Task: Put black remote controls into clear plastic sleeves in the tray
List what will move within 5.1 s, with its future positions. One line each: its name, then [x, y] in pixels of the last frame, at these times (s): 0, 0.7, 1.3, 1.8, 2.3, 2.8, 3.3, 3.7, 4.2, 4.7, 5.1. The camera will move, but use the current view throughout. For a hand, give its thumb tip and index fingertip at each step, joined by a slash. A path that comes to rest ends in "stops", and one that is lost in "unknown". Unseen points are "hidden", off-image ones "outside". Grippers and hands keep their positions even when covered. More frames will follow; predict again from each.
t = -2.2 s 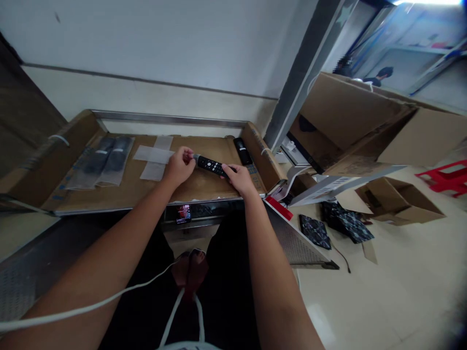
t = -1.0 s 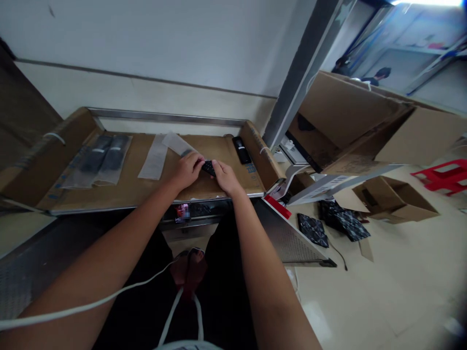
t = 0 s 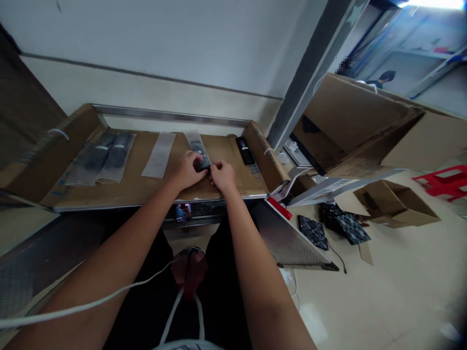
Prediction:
black remote control: [201, 157] [201, 153] [198, 150] [198, 151] [198, 153] [191, 152] [137, 143] [137, 146] [133, 147] [122, 153] [122, 153]
clear plastic sleeve: [198, 150] [198, 150] [197, 148] [197, 149] [198, 153] [191, 153] [132, 157] [132, 158] [129, 155] [120, 160] [120, 160]
clear plastic sleeve: [159, 156] [159, 156] [159, 156] [159, 156] [159, 156] [159, 156] [159, 156] [159, 156] [159, 156] [160, 150] [169, 155]
left hand: [204, 171]/[202, 163] [198, 169]/[202, 167] [198, 165]/[203, 164] [201, 168]/[203, 168] [191, 154]/[192, 158] [192, 142]/[195, 139] [152, 151]/[139, 137] [147, 155]/[132, 143] [141, 153]/[125, 146] [175, 169]/[172, 158] [174, 178]/[176, 165]
right hand: [211, 167]/[209, 167] [205, 167]/[209, 165] [206, 163]/[206, 164] [207, 167]/[207, 168] [205, 162]/[207, 171] [206, 165]/[211, 169] [210, 158]/[212, 164] [208, 157]/[212, 164] [216, 164]/[218, 159] [235, 162]/[245, 153] [242, 157]/[244, 151]

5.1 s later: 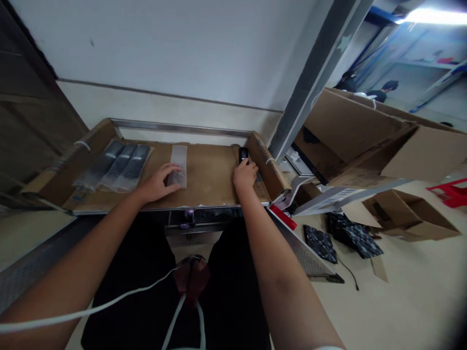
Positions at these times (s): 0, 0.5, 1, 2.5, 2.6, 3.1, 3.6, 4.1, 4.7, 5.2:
black remote control: [244, 157] [241, 155] [224, 162] [215, 176] [215, 175] [214, 173] [213, 172] [207, 174] [195, 176] [195, 177]
clear plastic sleeve: [178, 165] [180, 164] [177, 156] [176, 158] [176, 158] [174, 157] [167, 160] [169, 158] [193, 155] [195, 154]
left hand: [181, 186]/[183, 173] [183, 183]/[182, 181] [194, 165]/[195, 168] [195, 171]/[196, 170] [195, 171]/[196, 170] [193, 170]/[195, 167] [193, 170]/[196, 167] [194, 170]/[196, 168] [189, 171]/[194, 166] [189, 172]/[194, 167]
right hand: [245, 167]/[247, 161] [242, 166]/[245, 156] [239, 160]/[235, 167] [231, 168]/[232, 175] [231, 168]/[232, 176] [231, 167]/[231, 176] [229, 167]/[227, 176] [215, 166]/[212, 178] [193, 180]/[199, 173] [190, 190]/[200, 179]

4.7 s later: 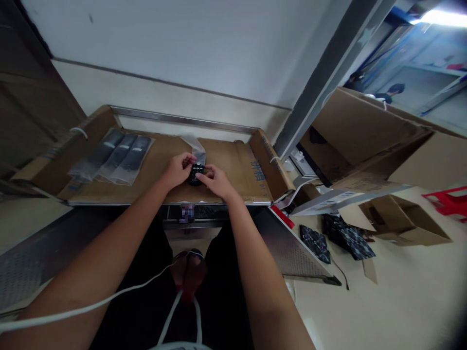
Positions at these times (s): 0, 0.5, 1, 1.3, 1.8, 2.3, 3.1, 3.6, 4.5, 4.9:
black remote control: [197, 171] [197, 172] [196, 168] [196, 165] [196, 163] [196, 161] [193, 154] [190, 153] [188, 156] [193, 168]
clear plastic sleeve: [196, 149] [197, 148] [196, 147] [195, 149] [196, 149] [195, 151] [191, 150] [189, 151] [189, 159] [194, 168]
left hand: [191, 165]/[195, 160] [191, 166]/[196, 162] [188, 167]/[194, 162] [189, 166]/[193, 160] [188, 167]/[193, 161] [188, 169]/[194, 163] [189, 171]/[194, 167] [190, 174]/[197, 171] [190, 170]/[188, 169] [194, 155]/[200, 154]
right hand: [195, 175]/[200, 168] [191, 185]/[202, 174] [193, 183]/[201, 168] [194, 181]/[202, 163] [192, 181]/[200, 172] [196, 178]/[201, 168] [197, 171]/[203, 170] [197, 171]/[202, 170] [198, 171]/[202, 176] [203, 172]/[207, 179]

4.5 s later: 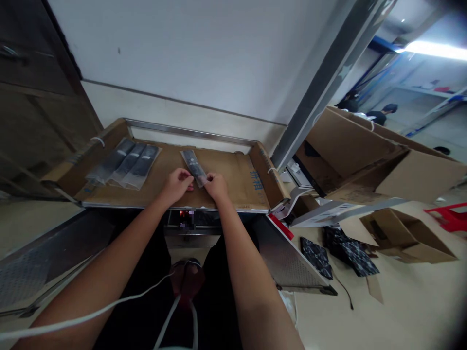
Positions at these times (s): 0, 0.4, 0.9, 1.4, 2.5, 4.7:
black remote control: [193, 164] [198, 175] [174, 149] [161, 164] stops
clear plastic sleeve: [194, 167] [199, 175] [176, 155] [160, 170] [156, 168] [156, 168]
left hand: [194, 177]/[192, 176] [198, 163]/[203, 163] [180, 147]/[177, 142] [178, 157]/[171, 152] [187, 187]/[191, 184] [181, 187]/[184, 187]
right hand: [201, 178]/[204, 183] [206, 179]/[209, 186] [210, 189]/[214, 194] [210, 186]/[214, 193] [193, 225]/[193, 231] [194, 236]/[190, 234]

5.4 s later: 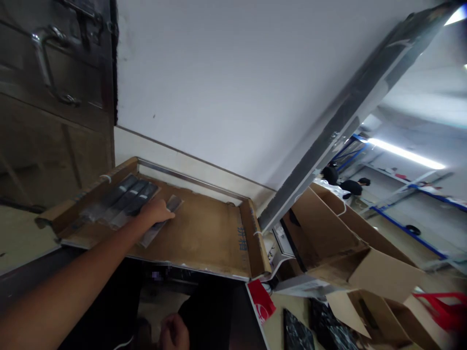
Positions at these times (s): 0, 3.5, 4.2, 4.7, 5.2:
black remote control: [165, 212] [227, 220] [204, 228] [213, 223] [216, 219]
clear plastic sleeve: [161, 220] [230, 205] [196, 208] [163, 184] [164, 210]
right hand: [160, 323]/[161, 328] [216, 229]/[220, 234] [200, 240]/[207, 242] [207, 234]/[212, 233] [211, 224]/[213, 217]

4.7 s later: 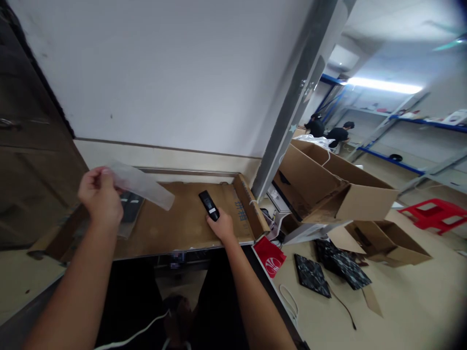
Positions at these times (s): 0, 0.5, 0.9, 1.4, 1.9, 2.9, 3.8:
clear plastic sleeve: [143, 185] [154, 208] [176, 217] [176, 215] [177, 222] [232, 208] [234, 205]
left hand: [110, 171]/[110, 171] [135, 188]/[132, 189] [159, 192]/[153, 186] [149, 196]/[147, 210] [149, 195]/[147, 205] [161, 214]/[161, 218] [161, 213]/[162, 218]
right hand: [207, 217]/[212, 215] [207, 208]/[208, 201] [188, 231]/[185, 227] [199, 220]/[202, 226] [206, 220]/[208, 229] [239, 222]/[246, 218] [210, 208]/[213, 200]

